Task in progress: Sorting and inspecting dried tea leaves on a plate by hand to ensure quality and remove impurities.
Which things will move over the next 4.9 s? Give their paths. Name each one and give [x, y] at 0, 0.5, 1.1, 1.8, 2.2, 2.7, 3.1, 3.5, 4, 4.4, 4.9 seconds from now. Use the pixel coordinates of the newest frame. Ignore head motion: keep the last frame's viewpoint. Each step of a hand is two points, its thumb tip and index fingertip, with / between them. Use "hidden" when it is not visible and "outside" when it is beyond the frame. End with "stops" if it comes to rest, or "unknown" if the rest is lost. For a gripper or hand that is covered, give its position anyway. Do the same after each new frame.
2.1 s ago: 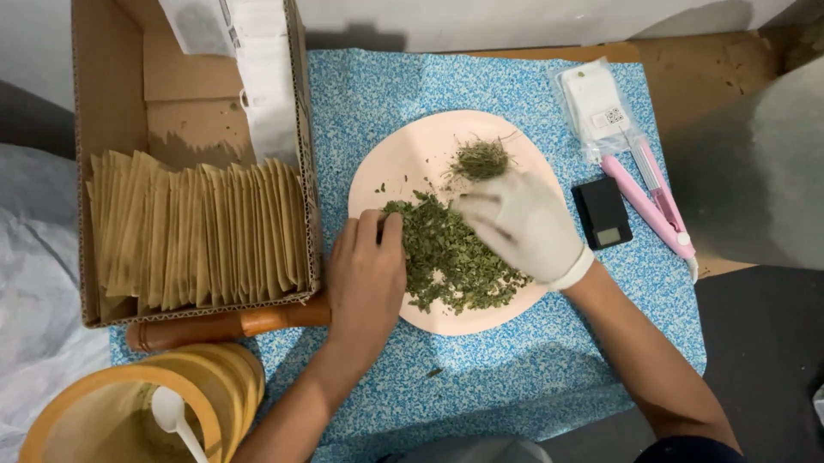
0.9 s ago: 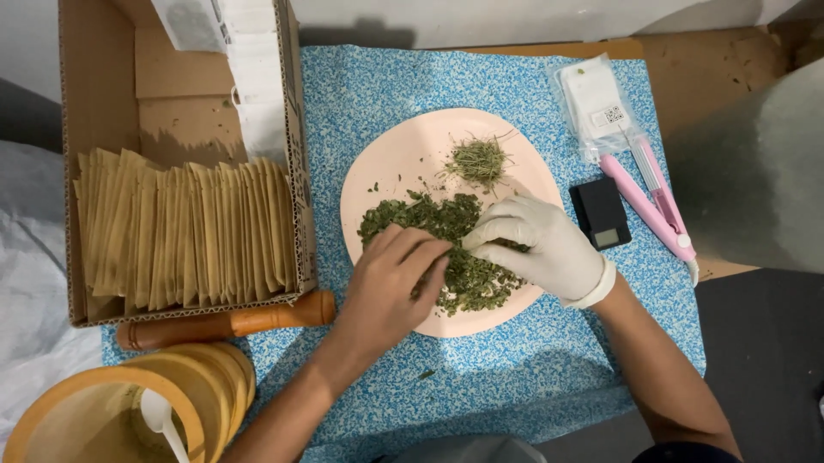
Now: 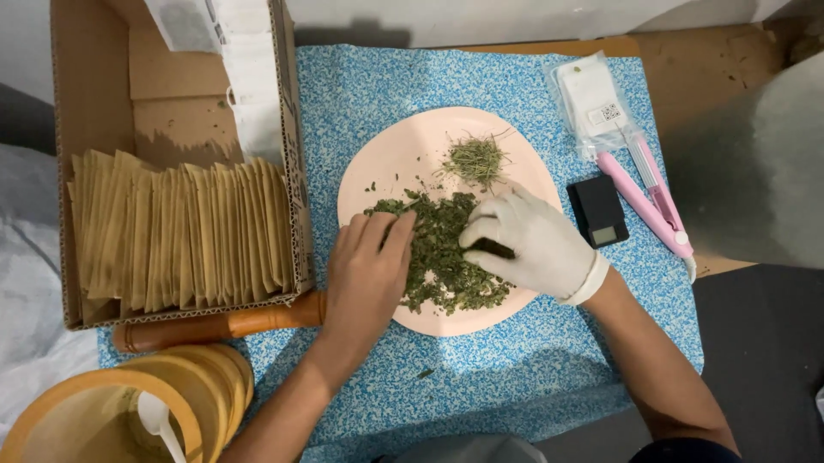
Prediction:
left hand: [408, 233]/[415, 224] [428, 249]/[434, 235] [435, 266]/[449, 263] [435, 262]/[442, 260] [432, 253]/[431, 256] [385, 238]/[383, 212] [420, 251]/[413, 219] [401, 247]/[420, 216] [410, 241]/[415, 233] [443, 263]/[454, 247] [442, 255]/[455, 248]
right hand: [463, 253]/[464, 244] [481, 252]/[483, 250] [473, 258]/[479, 247] [454, 261]/[460, 257] [486, 195]/[488, 198] [508, 166]/[508, 148] [452, 226]/[443, 215] [440, 259]/[441, 241] [459, 242]/[454, 238] [460, 249]/[447, 233] [457, 252]/[446, 222]

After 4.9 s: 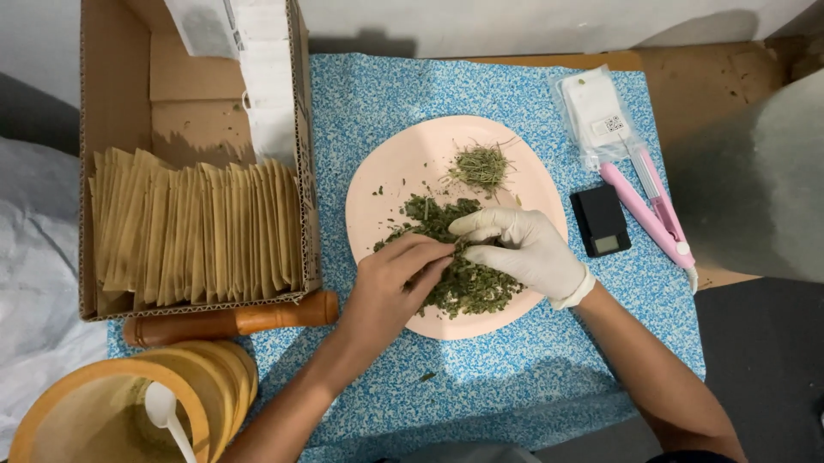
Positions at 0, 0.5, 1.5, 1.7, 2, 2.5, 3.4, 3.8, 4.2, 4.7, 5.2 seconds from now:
left hand: [446, 256]/[459, 250] [438, 249]/[443, 249] [450, 259]/[459, 260] [456, 265]/[458, 265] [457, 262]/[458, 260] [439, 250]/[441, 256] [428, 240]/[437, 242] [451, 259]/[450, 260] [450, 257]/[448, 259] [444, 252]/[445, 254] [444, 250]/[443, 252]
right hand: [461, 256]/[450, 225] [464, 242]/[453, 222] [463, 249]/[452, 232] [464, 246]/[454, 227] [465, 244]/[454, 228] [471, 244]/[457, 231] [450, 241]/[446, 233] [455, 245]/[451, 236] [455, 247]/[450, 240] [468, 212]/[469, 213] [506, 190]/[498, 186]

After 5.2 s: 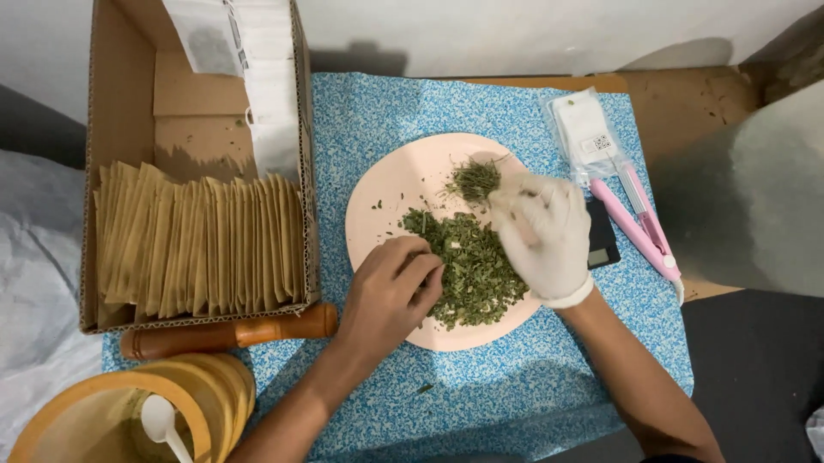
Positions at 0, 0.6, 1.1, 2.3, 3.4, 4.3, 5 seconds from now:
pile of dried green tea leaves: [461, 269] [461, 269] [459, 272] [436, 272] [439, 269] [441, 270] [451, 270]
left hand: [441, 265]/[441, 267] [435, 261]/[434, 260] [397, 247]/[402, 244] [405, 261]/[412, 254] [411, 254]/[418, 257] [450, 279]/[442, 285] [447, 274]/[439, 280]
right hand: [500, 206]/[493, 202] [464, 238]/[462, 245] [511, 191]/[504, 189] [433, 250]/[431, 246] [447, 272]/[453, 267] [445, 273]/[448, 269] [467, 245]/[456, 231]

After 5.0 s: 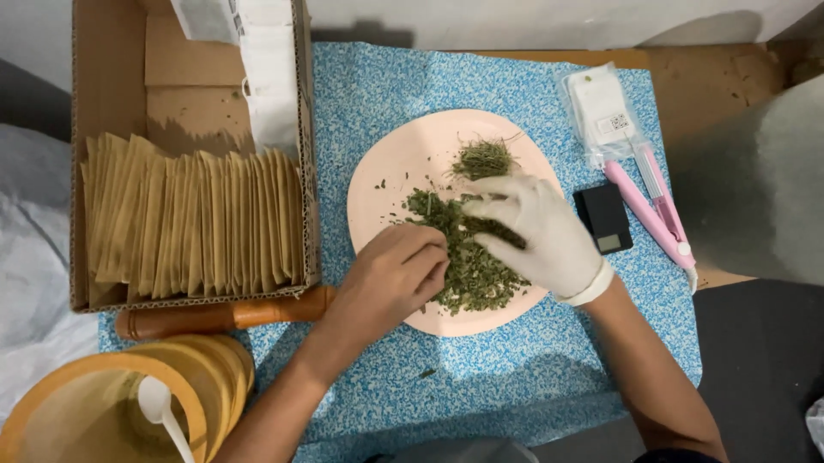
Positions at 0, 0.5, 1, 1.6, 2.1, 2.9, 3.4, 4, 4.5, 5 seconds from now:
pile of dried green tea leaves: [458, 253] [442, 256] [434, 253] [437, 259] [463, 254] stops
left hand: [454, 257]/[446, 264] [414, 232]/[420, 236] [392, 238]/[397, 238] [418, 231]/[421, 237] [456, 266]/[455, 270] [456, 262]/[455, 264] [460, 263]/[458, 265] [443, 259]/[444, 257] [451, 259]/[455, 263] [432, 246]/[436, 248]
right hand: [474, 228]/[463, 213] [459, 247]/[460, 242] [407, 272]/[415, 249] [429, 255]/[430, 248] [453, 242]/[456, 238] [451, 243]/[455, 238] [452, 245]/[451, 242] [450, 242]/[456, 236] stops

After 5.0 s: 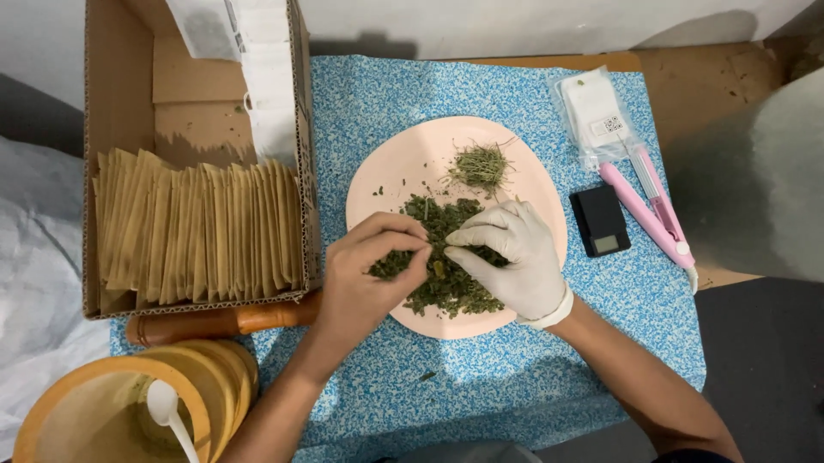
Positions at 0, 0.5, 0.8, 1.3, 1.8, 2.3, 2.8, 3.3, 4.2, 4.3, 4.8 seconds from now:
left hand: [426, 250]/[429, 251] [454, 273]/[456, 277] [456, 271]/[457, 274] [458, 273]/[460, 276] [441, 263]/[441, 263] [448, 268]/[450, 268] [446, 259]/[448, 261] [442, 255]/[443, 257] [447, 265]/[451, 263] [447, 258]/[451, 260] [442, 258]/[448, 262]
right hand: [446, 244]/[450, 240] [451, 248]/[452, 246] [454, 250]/[457, 252] [452, 250]/[454, 253] [434, 266]/[437, 250] [441, 265]/[448, 260] [494, 179]/[498, 178] [478, 226]/[467, 220] [507, 159]/[518, 152] [506, 163]/[514, 134] [465, 253]/[459, 236]

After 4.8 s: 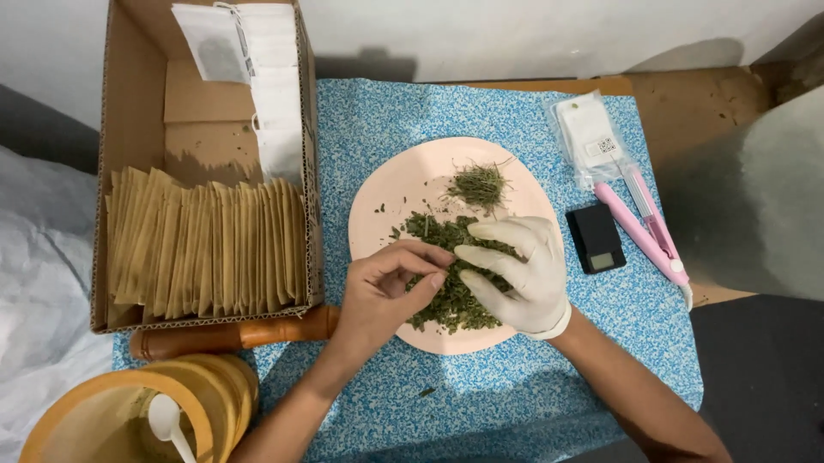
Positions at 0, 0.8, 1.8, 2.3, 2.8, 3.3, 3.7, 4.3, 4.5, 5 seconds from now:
pile of dried green tea leaves: [455, 271] [455, 271] [455, 271] [456, 274] [450, 279] [429, 277] stops
left hand: [441, 275]/[446, 279] [448, 283]/[450, 285] [445, 281]/[453, 275] [429, 273]/[445, 261] [407, 265]/[431, 248] [383, 262]/[399, 242] [390, 274]/[411, 253] [407, 266]/[420, 258] [404, 268]/[421, 257] [424, 270]/[431, 268]
right hand: [463, 270]/[458, 253] [465, 265]/[459, 259] [490, 238]/[481, 241] [497, 172]/[486, 172] [468, 243]/[458, 244] [438, 280]/[434, 259] [462, 260]/[442, 250] [443, 255]/[441, 249] [441, 257]/[440, 252] [444, 261]/[445, 260]

